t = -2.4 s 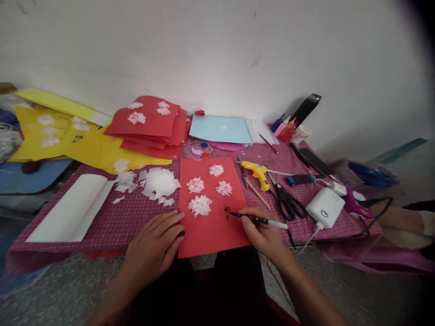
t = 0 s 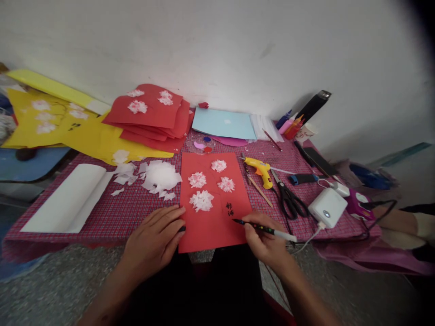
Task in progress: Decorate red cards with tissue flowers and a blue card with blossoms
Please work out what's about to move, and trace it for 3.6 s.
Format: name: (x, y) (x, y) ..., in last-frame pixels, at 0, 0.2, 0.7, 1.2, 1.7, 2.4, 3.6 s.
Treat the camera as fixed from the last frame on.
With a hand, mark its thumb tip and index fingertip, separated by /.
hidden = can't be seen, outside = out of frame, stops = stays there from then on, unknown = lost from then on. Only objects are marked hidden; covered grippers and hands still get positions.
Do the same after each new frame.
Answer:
black brush pen with white end: (264, 229) (263, 226) (262, 226) (264, 225) (268, 223) (272, 248) (246, 264)
black pen cap: (182, 229) (182, 229) (182, 229) (182, 228) (182, 229) (193, 244) (209, 264)
left hand: (179, 234)/(185, 225) (179, 234)/(185, 226) (179, 234)/(185, 225) (179, 234)/(185, 225) (179, 235)/(185, 226) (188, 246)/(197, 236) (210, 272)/(215, 261)
right hand: (248, 226)/(244, 223) (247, 223)/(244, 221) (248, 224)/(244, 223) (249, 223)/(246, 223) (253, 221)/(250, 221) (254, 245)/(248, 238) (230, 265)/(224, 260)

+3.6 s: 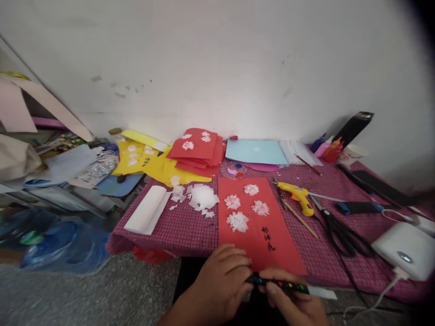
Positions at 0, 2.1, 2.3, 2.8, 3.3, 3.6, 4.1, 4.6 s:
black brush pen with white end: (289, 286) (349, 189) (346, 155) (322, 69) (263, 39) (218, 138) (264, 164) (314, 250)
red card with tissue flowers: (251, 219) (264, 182) (263, 170) (270, 130) (230, 80) (202, 132) (204, 141) (204, 141)
red card with tissue flowers: (194, 143) hidden (196, 139) (198, 126) (195, 162) (214, 186) (226, 190) (251, 210)
right hand: (272, 284)/(265, 278) (316, 180)/(314, 179) (310, 149)/(309, 155) (314, 68)/(314, 93) (261, 40)/(262, 58) (217, 138)/(213, 136) (253, 165)/(251, 161) (295, 240)/(291, 230)

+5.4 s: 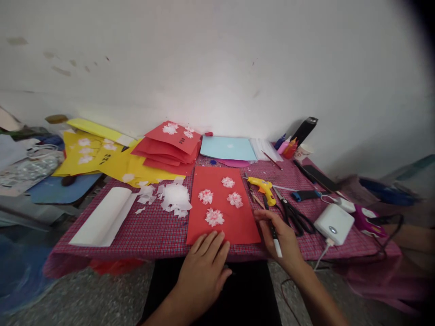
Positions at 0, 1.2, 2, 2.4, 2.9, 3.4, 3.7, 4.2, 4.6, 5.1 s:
black brush pen with white end: (274, 235) (302, 224) (259, 212) stops
left hand: (231, 270)/(231, 244) (209, 251)/(211, 252) (198, 246)/(203, 240) stops
right hand: (262, 223)/(258, 214) (287, 220)/(278, 227) (247, 210)/(246, 212) (246, 212)/(245, 210) (246, 215)/(243, 216) stops

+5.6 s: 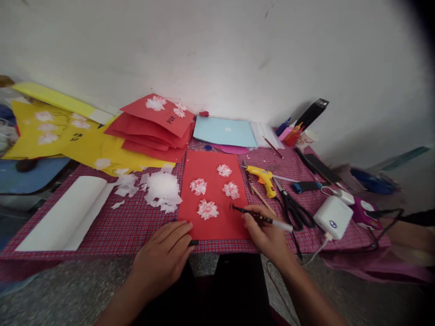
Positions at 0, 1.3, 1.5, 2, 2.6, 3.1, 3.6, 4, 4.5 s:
black brush pen with white end: (262, 218) (261, 215) (262, 217) (263, 216) (272, 225) (262, 228) (263, 228) (263, 229) (267, 226)
right hand: (248, 215)/(245, 210) (247, 216)/(244, 213) (248, 218)/(245, 215) (249, 217)/(246, 214) (254, 223)/(252, 218) (247, 228)/(245, 223) (249, 227)/(246, 223) (248, 229)/(246, 226) (252, 225)/(249, 223)

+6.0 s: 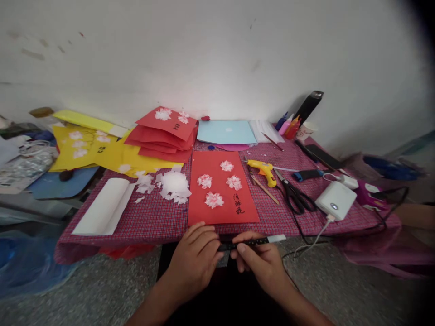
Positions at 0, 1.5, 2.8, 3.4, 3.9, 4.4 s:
black brush pen with white end: (253, 242) (279, 224) (296, 227) (292, 205) (212, 131) (198, 127)
red card with tissue flowers: (220, 185) (223, 201) (242, 222) (235, 196) (175, 121) (162, 116)
left hand: (218, 251)/(223, 247) (193, 250)/(204, 246) (211, 252)/(218, 237) (197, 224)/(207, 210) (145, 136)/(151, 130) (120, 122)/(120, 117)
right hand: (239, 245)/(236, 244) (267, 218)/(263, 238) (279, 234)/(269, 229) (274, 213)/(267, 208) (203, 136)/(205, 137) (192, 135)/(194, 139)

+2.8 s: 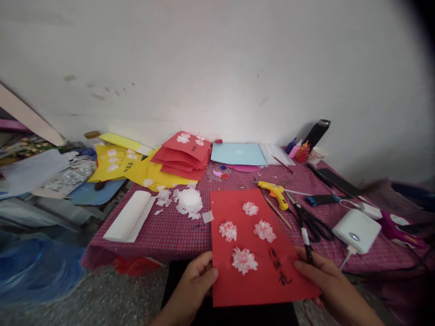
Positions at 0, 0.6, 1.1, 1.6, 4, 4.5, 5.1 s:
black brush pen with white end: (309, 254) (302, 228) (225, 154) (213, 150) (247, 159) stops
red card with tissue flowers: (253, 243) (245, 215) (195, 145) (184, 140) stops
left hand: (222, 269)/(229, 255) (211, 238)/(219, 226) (171, 157)/(175, 152) (151, 145)/(151, 141) (203, 165)/(202, 169) (202, 164)/(200, 157) (199, 158)/(195, 149)
right hand: (291, 259)/(281, 254) (284, 235)/(277, 230) (217, 158)/(219, 160) (208, 157)/(209, 160) (246, 163)/(245, 162) (245, 160)/(246, 163) (247, 159)/(249, 160)

